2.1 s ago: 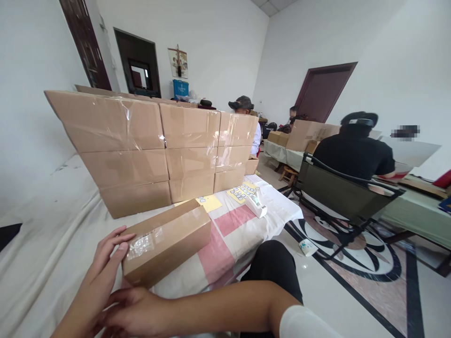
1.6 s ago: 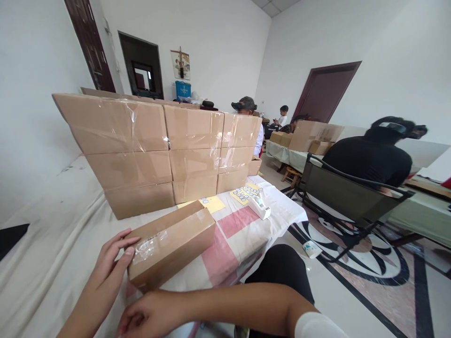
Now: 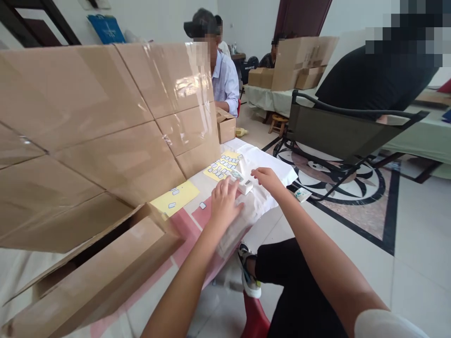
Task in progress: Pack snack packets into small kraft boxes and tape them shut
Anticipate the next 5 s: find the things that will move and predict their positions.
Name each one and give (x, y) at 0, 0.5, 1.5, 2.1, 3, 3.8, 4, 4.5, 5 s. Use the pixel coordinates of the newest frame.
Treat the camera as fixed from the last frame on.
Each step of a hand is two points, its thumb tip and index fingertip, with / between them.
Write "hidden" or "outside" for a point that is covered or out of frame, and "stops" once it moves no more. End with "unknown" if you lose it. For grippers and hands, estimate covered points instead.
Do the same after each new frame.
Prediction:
small white carton with green print: (243, 186) (242, 182) (236, 179) (235, 181) (239, 184) stops
left hand: (241, 202)/(239, 182) (244, 195)/(236, 174) (237, 188)/(224, 171) (236, 187)/(225, 172) (241, 191)/(234, 174) stops
right hand: (253, 172)/(252, 179) (249, 171)/(248, 180) (244, 181)/(248, 177) (242, 184)/(247, 179) (238, 182)/(247, 187) (247, 185)/(257, 188) (248, 186)/(257, 190) (249, 189)/(257, 193) (249, 189)/(255, 197)

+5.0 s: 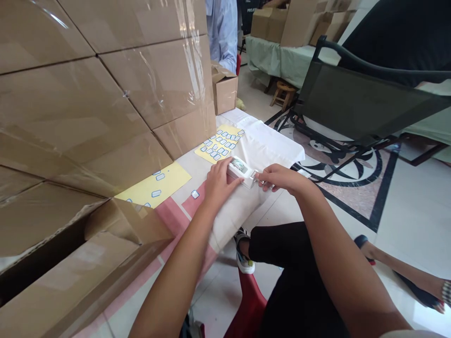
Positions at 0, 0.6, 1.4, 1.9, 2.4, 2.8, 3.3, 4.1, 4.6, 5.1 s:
right hand: (253, 175)/(261, 185) (253, 172)/(265, 178) (254, 174)/(260, 186) (255, 177)/(263, 188) (253, 173)/(260, 173) (251, 175)/(257, 173) (246, 172)/(253, 172) (257, 173)/(259, 171) (254, 172)/(263, 171) (250, 178)/(260, 175)

